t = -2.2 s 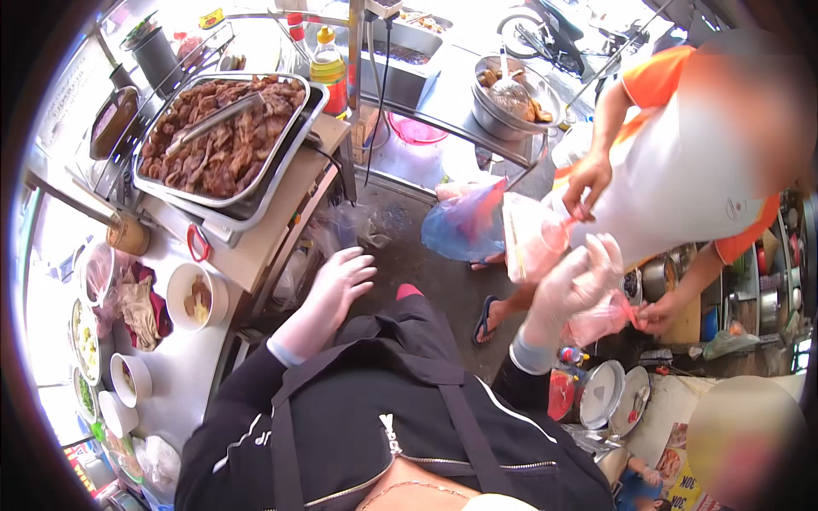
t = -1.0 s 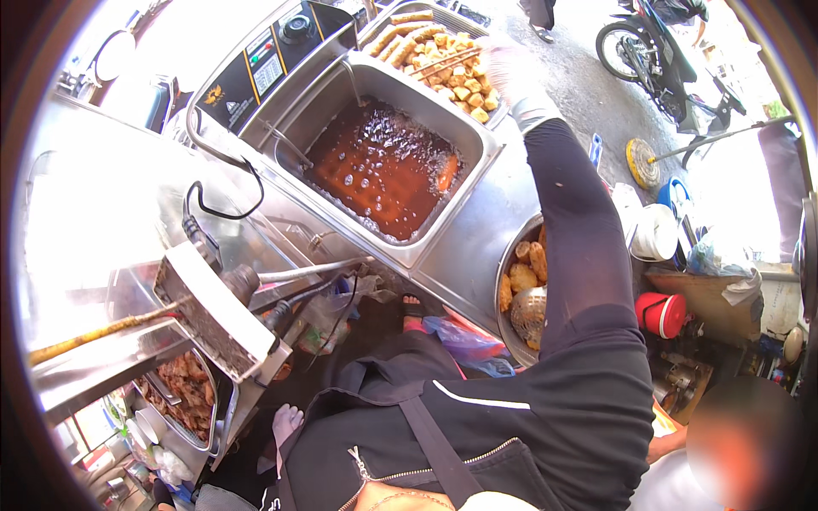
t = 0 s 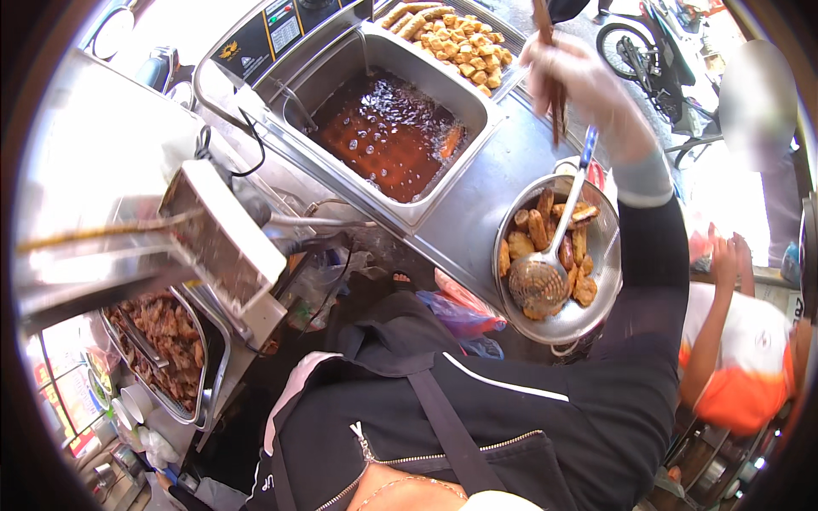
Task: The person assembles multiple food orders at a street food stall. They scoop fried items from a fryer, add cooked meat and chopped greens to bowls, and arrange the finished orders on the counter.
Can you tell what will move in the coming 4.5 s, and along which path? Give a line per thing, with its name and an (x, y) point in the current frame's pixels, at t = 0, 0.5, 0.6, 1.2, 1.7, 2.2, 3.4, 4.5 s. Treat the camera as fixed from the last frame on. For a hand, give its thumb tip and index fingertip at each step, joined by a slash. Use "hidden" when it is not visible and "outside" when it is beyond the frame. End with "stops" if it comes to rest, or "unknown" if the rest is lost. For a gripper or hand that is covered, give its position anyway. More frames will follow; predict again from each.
wooden chopsticks: (550, 66) (418, 385) (414, 401) (507, 240) (446, 131) (521, 113) (629, 221) (582, 291)
fried sausage: (450, 142) (450, 142) (450, 142) (450, 142) (442, 148) hidden (559, 146) (598, 243)
left hand: (331, 370)/(334, 355) (430, 340)/(437, 348) (425, 325)/(433, 338) (426, 277)/(449, 264) (381, 309)/(394, 293) (519, 14)/(512, 3) (333, 345)/(341, 349) (295, 386)/(300, 389)
right hand: (531, 50)/(526, 69) (438, 372)/(432, 370) (462, 371)/(455, 349) (514, 158)/(511, 157) (436, 134)/(439, 125) (516, 78)/(506, 92) (665, 219)/(650, 220) (566, 296)/(571, 296)

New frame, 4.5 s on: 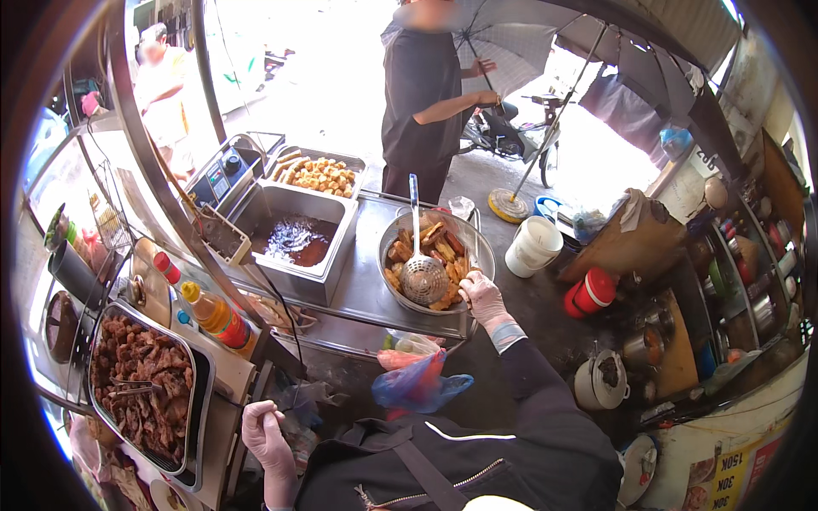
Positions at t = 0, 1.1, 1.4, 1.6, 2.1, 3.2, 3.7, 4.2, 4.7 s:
white paper bowl with food: (169, 496) (169, 496) (169, 496) (169, 496) (169, 496) (169, 496) (169, 496) (174, 510) outside
left hand: (270, 413)/(273, 406) (302, 404)/(323, 418) (292, 429)/(313, 445) (287, 464)/(311, 480) outside/(289, 502) outside outside outside/(172, 498) outside/(146, 503)
right hand: (461, 291)/(464, 287) (464, 279)/(459, 267) (449, 292)/(442, 283) (426, 319)/(419, 310) (387, 403)/(378, 398) (400, 477)/(385, 462) outside outside/(175, 498) (127, 415)/(118, 401)

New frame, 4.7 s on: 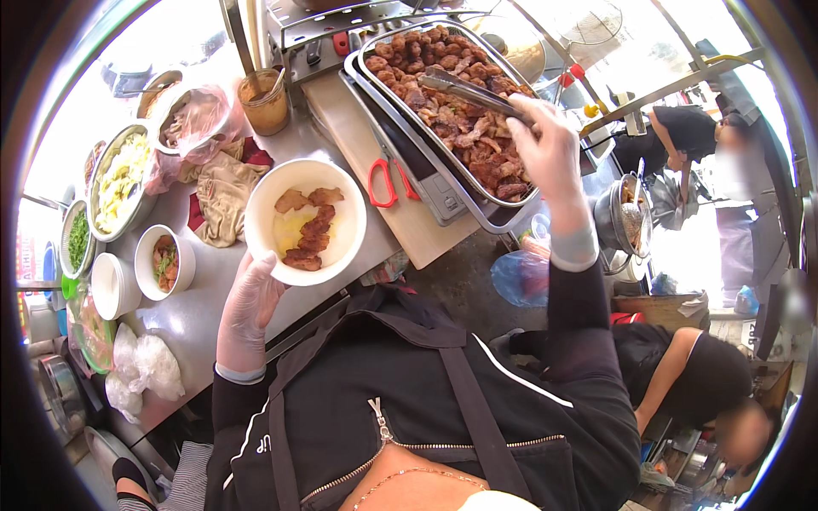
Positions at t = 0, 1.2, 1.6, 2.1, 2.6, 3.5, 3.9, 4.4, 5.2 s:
white paper bowl with food: (305, 222) (387, 158) (395, 149) (406, 152) (401, 155) (400, 145) (399, 150) (410, 150) (406, 147)
metal tongs: (476, 95) (470, 82) (485, 89) (456, 130) (536, 85) (517, 84) (515, 73) (514, 57) (502, 67)
grilled pork slices: hidden (429, 93) (420, 89) (397, 148) (386, 155) (379, 141) (383, 153) (388, 150) (380, 149)
left hand: (271, 253)/(283, 224) (338, 160)/(344, 150) (348, 145)/(352, 139) (357, 144)/(363, 131) (345, 157)/(353, 147) (352, 150)/(347, 133) (349, 160)/(346, 141) (359, 161)/(353, 139) (356, 159)/(343, 141)
right hand: (503, 125)/(505, 106) (513, 89)/(505, 82) (542, 111)/(532, 94) (517, 148)/(506, 126) (578, 116)/(574, 96) (562, 109)/(552, 93) (553, 98)/(549, 86) (544, 74)/(542, 69) (536, 78)/(536, 70)

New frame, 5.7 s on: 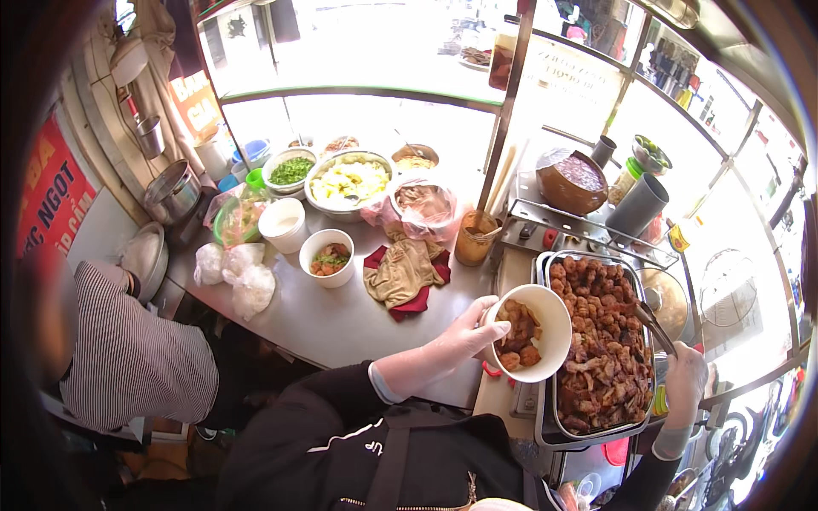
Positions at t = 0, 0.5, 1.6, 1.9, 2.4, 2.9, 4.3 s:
white paper bowl with food: (527, 333) (524, 328) (355, 317) (302, 283) (292, 262) (290, 228) (413, 286)
metal tongs: (657, 330) (588, 360) hidden hidden hidden hidden (619, 330)
grilled pork slices: (516, 324) (524, 323) (328, 294) (277, 260) (269, 239) (272, 219) hidden
grilled meatball: (510, 362) (514, 359) (327, 323) (284, 281) (275, 254) (284, 231) (394, 293)
grilled meatball: (529, 355) (536, 353) (344, 315) (296, 268) (285, 242) (291, 220) (414, 286)
grilled meatball: (643, 310) (544, 335) (351, 296) (296, 252) (286, 229) (286, 208) (421, 269)
pinch of chopped greens: hidden hidden hidden hidden (296, 168) (291, 169) (409, 291)
small seasoning spoon: (495, 235) (495, 235) hidden hidden hidden hidden (475, 227)
left hand: (507, 322)/(503, 301) (510, 322)/(510, 301) (302, 297)/(321, 284) (255, 268)/(267, 260) (246, 246)/(259, 243) (256, 220)/(264, 220) (381, 260)/(393, 254)
right hand: (673, 355)/(675, 354) (624, 386)/(624, 366) (397, 210)/(394, 206) (305, 173)/(302, 171) (288, 168)/(286, 166) (280, 164)/(280, 163) (501, 237)/(505, 237)

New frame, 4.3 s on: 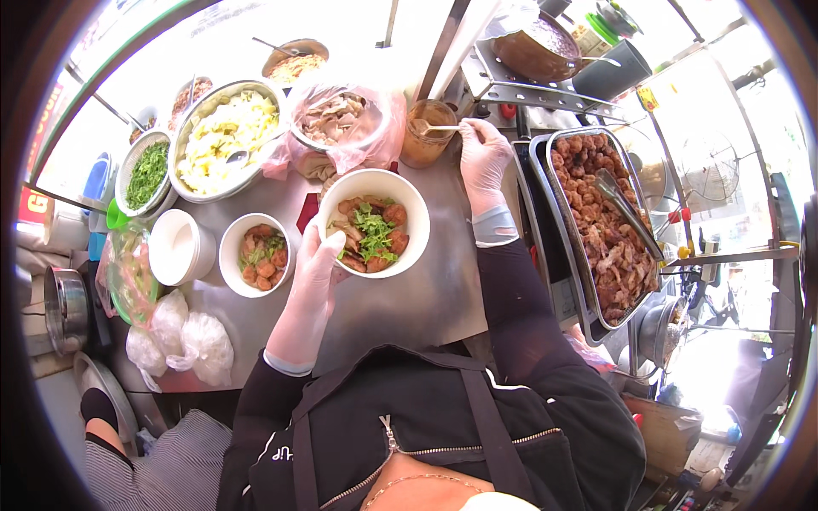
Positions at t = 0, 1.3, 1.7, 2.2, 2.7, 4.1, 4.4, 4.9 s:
white paper bowl with food: (373, 224) (396, 209) (341, 322) (267, 308) stops
grilled meatball: (397, 241) (415, 229) (365, 333) hidden hidden hidden hidden hidden
grilled meatball: (395, 215) (413, 205) (361, 313) hidden hidden hidden hidden hidden
pinch of chopped greens: (372, 231) (394, 221) (339, 331) (271, 317) stops
small seasoning spoon: (437, 128) (464, 122) (445, 125) (442, 137) stops
steel cabinet door: hidden hidden hidden hidden (414, 319) (413, 368) (395, 375) (395, 375)
left hand: (341, 234)/(342, 208) (365, 219)/(362, 193) (315, 332)/(315, 309) (240, 317)/(238, 309) (354, 400)/(349, 395) (428, 379)/(413, 379) (426, 380)/(417, 378) (384, 368)/(373, 365)
right hand: (461, 124)/(466, 122) (503, 128)/(504, 130) (465, 115)/(483, 100) (373, 287)/(365, 282) (378, 360)/(367, 341) (323, 289)/(329, 284) (294, 265)/(297, 261) (318, 270)/(321, 259)

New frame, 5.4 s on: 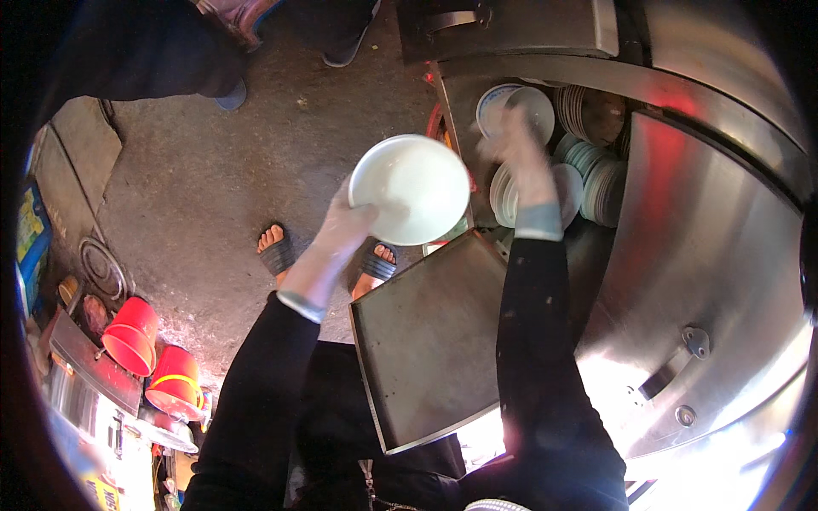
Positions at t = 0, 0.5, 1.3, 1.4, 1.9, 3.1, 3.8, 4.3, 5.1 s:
white ceramic bowl: (410, 190) (312, 302) (237, 388) (212, 419) outside (738, 396) hidden hidden hidden
white ceramic bowl: (408, 187) (311, 296) (240, 376) (214, 408) outside (717, 415) stops
stack of white ceramic bowls: hidden hidden (465, 212) (421, 247) (640, 471) (723, 408) stops
left hand: (375, 211)/(375, 174) (289, 314)/(287, 285) (220, 409)/(211, 373) (199, 438)/(184, 396) unknown
right hand: (515, 116)/(498, 117) (564, 67)/(554, 66) (457, 243)/(452, 240) (426, 282)/(421, 280) (624, 497)/(629, 485) (697, 434)/(703, 438) (803, 228)/(799, 219) unknown

